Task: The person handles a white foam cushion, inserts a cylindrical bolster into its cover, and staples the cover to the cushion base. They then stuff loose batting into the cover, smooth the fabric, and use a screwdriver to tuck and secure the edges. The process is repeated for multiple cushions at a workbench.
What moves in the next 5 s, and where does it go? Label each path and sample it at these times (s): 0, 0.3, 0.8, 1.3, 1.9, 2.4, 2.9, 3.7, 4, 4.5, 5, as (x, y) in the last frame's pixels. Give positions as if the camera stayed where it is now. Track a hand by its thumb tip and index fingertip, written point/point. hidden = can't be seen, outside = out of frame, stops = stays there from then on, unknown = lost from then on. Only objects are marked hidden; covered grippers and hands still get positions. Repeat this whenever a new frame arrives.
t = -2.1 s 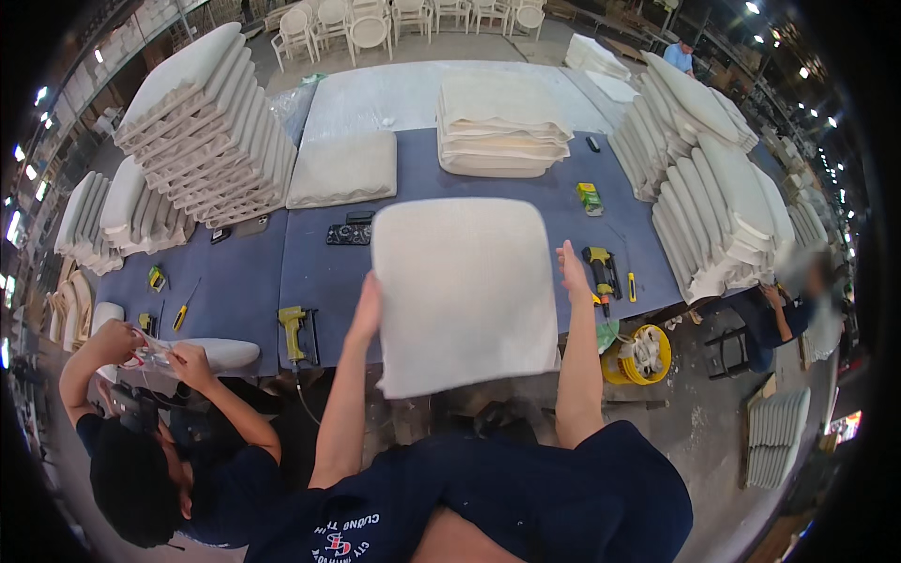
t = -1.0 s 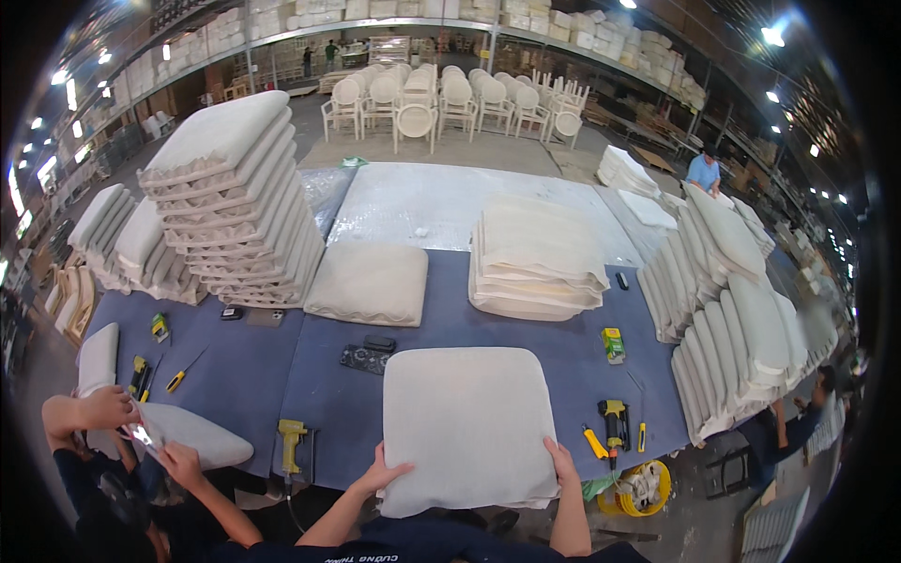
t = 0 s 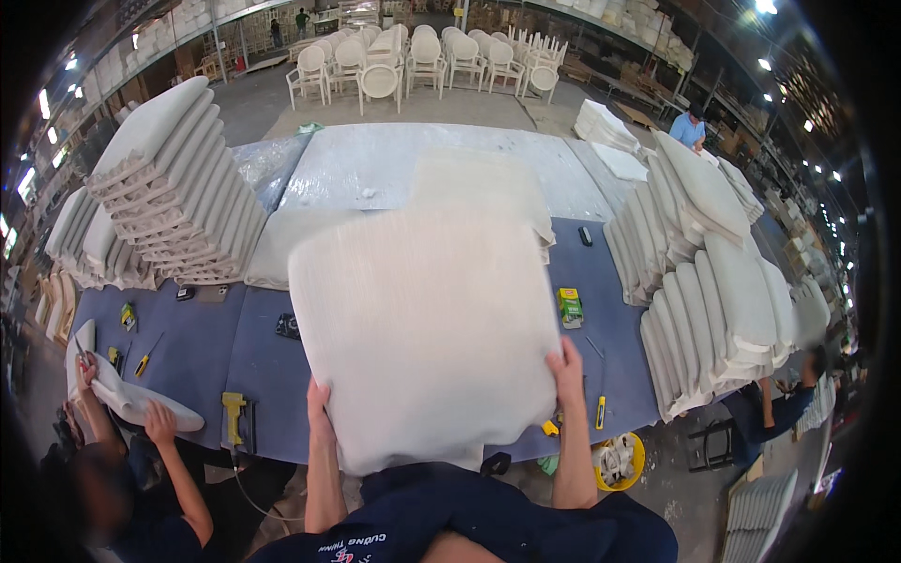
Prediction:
white covered seat cushion: (427, 338) (473, 152) (477, 193) stops
white seat cushion with loose cover: hidden (407, 390) (416, 397) (413, 397) (399, 371) (394, 392) (407, 355) (379, 362) (364, 364) (420, 344) (432, 343)
left hand: (325, 387)/(332, 361) (358, 150)/(349, 142) (386, 432)/(375, 406) (330, 386)/(332, 395) (279, 338)/(293, 317) (291, 368)/(305, 366) (346, 303)/(347, 281) (296, 306)/(309, 295) (268, 323)/(280, 312) (337, 217)/(351, 210) (449, 362)/(468, 350)
right hand: (546, 353)/(546, 343) (595, 188)/(580, 190) (471, 452)/(484, 430) (500, 362)/(481, 372) (567, 324)/(540, 319) (505, 387)/(480, 390) (507, 343)/(450, 332) (449, 423)/(457, 399) (434, 410)/(437, 397) (449, 438)/(477, 431) (433, 480)/(439, 470)

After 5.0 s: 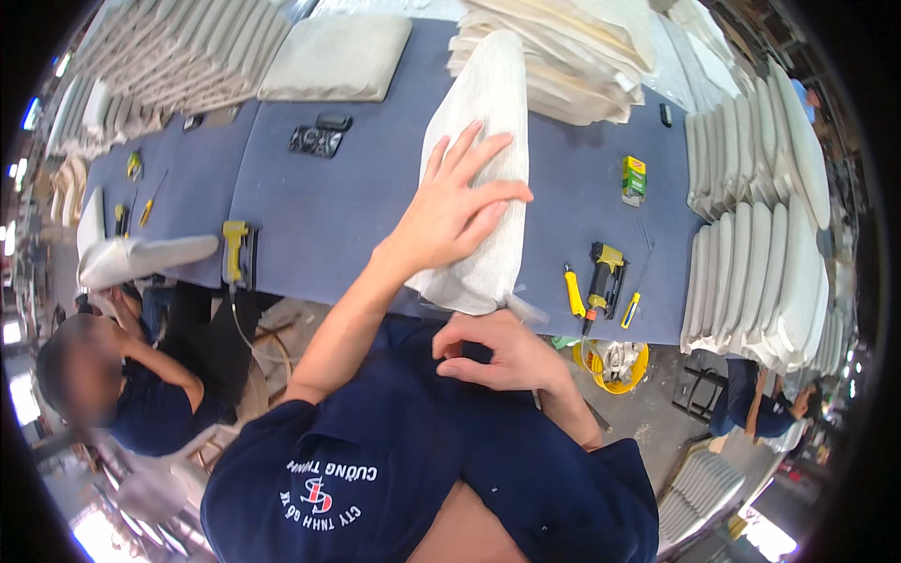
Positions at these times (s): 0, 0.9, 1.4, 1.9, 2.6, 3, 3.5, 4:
white seat cushion with loose cover: (476, 176) (448, 176) (436, 167) (379, 150) (366, 167) (371, 164) (385, 159) (402, 167)
left hand: (493, 207)/(521, 196) (433, 325)/(414, 230) (382, 199)/(406, 177) (325, 233)/(336, 202) (320, 233)/(296, 200) (340, 234)/(313, 195) (346, 260)/(341, 212) (405, 278)/(373, 209)
right hand: (439, 367)/(449, 355) (453, 302)/(475, 295) (447, 198)/(459, 155) (375, 234)/(370, 186) (346, 303)/(331, 244) (382, 287)/(357, 263) (386, 280)/(383, 257) (403, 269)/(413, 262)

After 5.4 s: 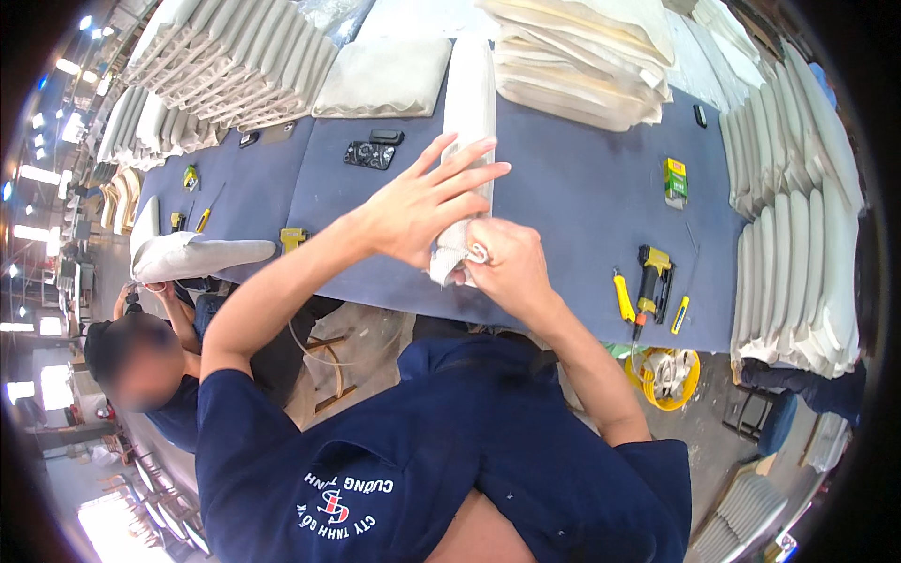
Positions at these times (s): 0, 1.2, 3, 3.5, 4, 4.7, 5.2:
white seat cushion with loose cover: (469, 155) (424, 201) (540, 297) (543, 293) (513, 344) (465, 337) (455, 333)
left hand: (455, 257)/(479, 209) (411, 351)/(443, 270) (439, 335)/(436, 300) (445, 354)/(437, 305) (435, 418)/(492, 398) (510, 430)/(554, 449) (565, 392)/(607, 395)
right hand: (459, 263)/(476, 250) (434, 331)/(442, 334) (457, 338)/(445, 336) (695, 293)/(695, 280) (653, 344)/(637, 312) (554, 331)/(544, 317) (541, 333)/(531, 336)

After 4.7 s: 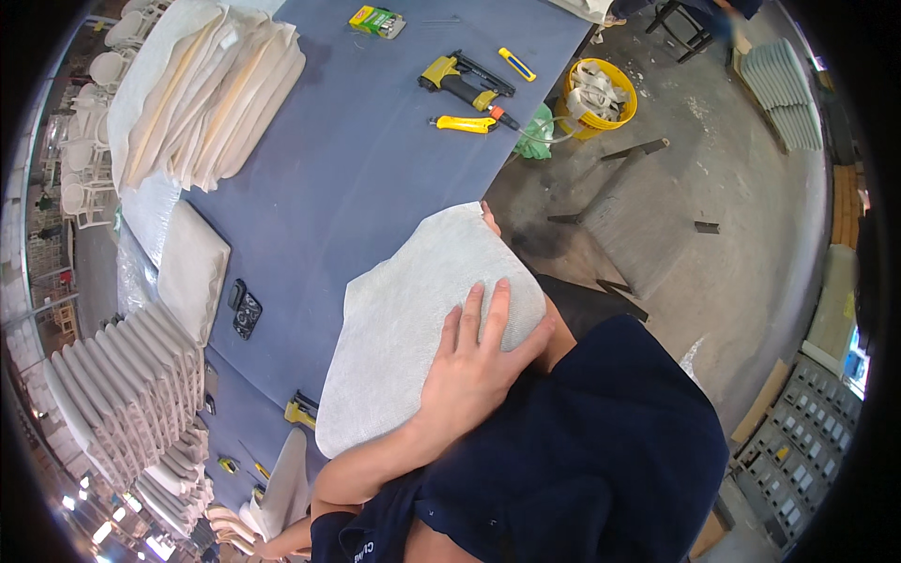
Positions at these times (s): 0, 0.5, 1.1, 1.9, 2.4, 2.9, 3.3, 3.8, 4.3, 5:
white seat cushion with loose cover: (415, 324) (413, 327) (390, 281) (273, 265) (247, 262) (274, 225) (254, 256) (262, 281) (301, 228) (233, 277)
left hand: (502, 352)/(551, 317) (476, 280)/(511, 227) (359, 359)/(310, 298) (360, 353)/(282, 351) (320, 286)/(246, 272) (189, 210)/(188, 197) (177, 206)/(180, 205) (184, 261)/(180, 261) (195, 180)/(187, 176) (198, 282)/(197, 272)
right hand: (476, 211)/(458, 216) (479, 221)/(479, 231) (510, 186)/(509, 195) (221, 164)/(213, 162) (348, 184)/(348, 175) (147, 158)/(154, 165) (151, 199)/(151, 193) (222, 264)/(204, 241) (320, 191)/(317, 178) (167, 283)/(151, 253)

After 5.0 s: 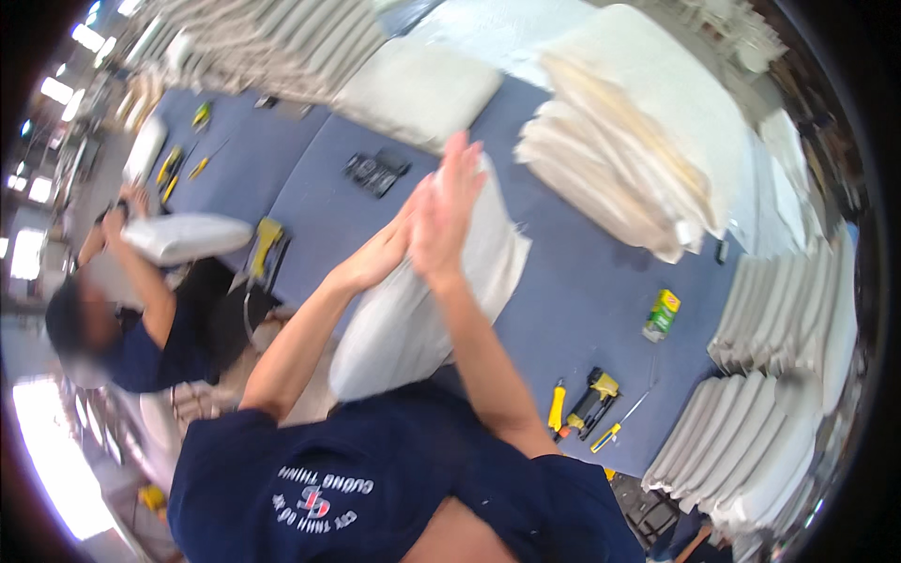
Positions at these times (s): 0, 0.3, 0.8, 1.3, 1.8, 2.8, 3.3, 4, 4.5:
white seat cushion with loose cover: (429, 281) (438, 282) (420, 282) (461, 322) (430, 290) (438, 311) (411, 285) (456, 329) (411, 300)
left hand: (418, 219)/(424, 188) (393, 212)/(388, 176) (406, 210)/(404, 171) (454, 290)/(470, 253) (416, 287)/(408, 233) (414, 316)/(426, 272) (373, 315)/(357, 254) (420, 358)/(444, 319) (385, 375)/(365, 314)
right hand: (417, 187)/(454, 141) (408, 233)/(435, 194) (452, 318)/(471, 293) (504, 291)/(528, 238) (437, 265)/(455, 219) (450, 306)/(487, 258) (422, 330)/(446, 289) (483, 371)/(504, 327) (408, 349)/(426, 300)

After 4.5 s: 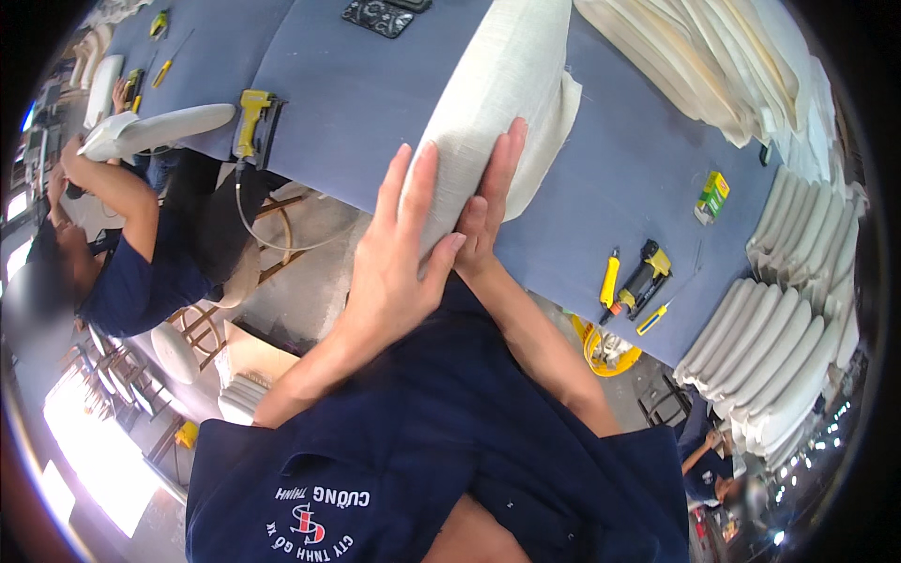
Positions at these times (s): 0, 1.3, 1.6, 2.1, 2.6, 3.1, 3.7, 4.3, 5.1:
white seat cushion with loose cover: (493, 127) (528, 152) (514, 130) (587, 158) (598, 142) (560, 149) (574, 161) (576, 167) (551, 144)
left hand: (451, 238)/(423, 146) (475, 274)/(451, 185) (469, 277)/(440, 184) (525, 299)/(541, 192) (532, 284)/(569, 166) (472, 183)/(501, 110) (549, 197)/(558, 114) (572, 230)/(574, 129) (550, 127)/(565, 51)
right hand: (485, 198)/(508, 131) (514, 247)/(552, 174) (486, 224)/(515, 179) (566, 196)/(572, 169) (700, 145)/(688, 81) (755, 209)/(760, 141) (692, 210)/(702, 118) (649, 153)/(637, 85) (652, 55)/(645, 29)

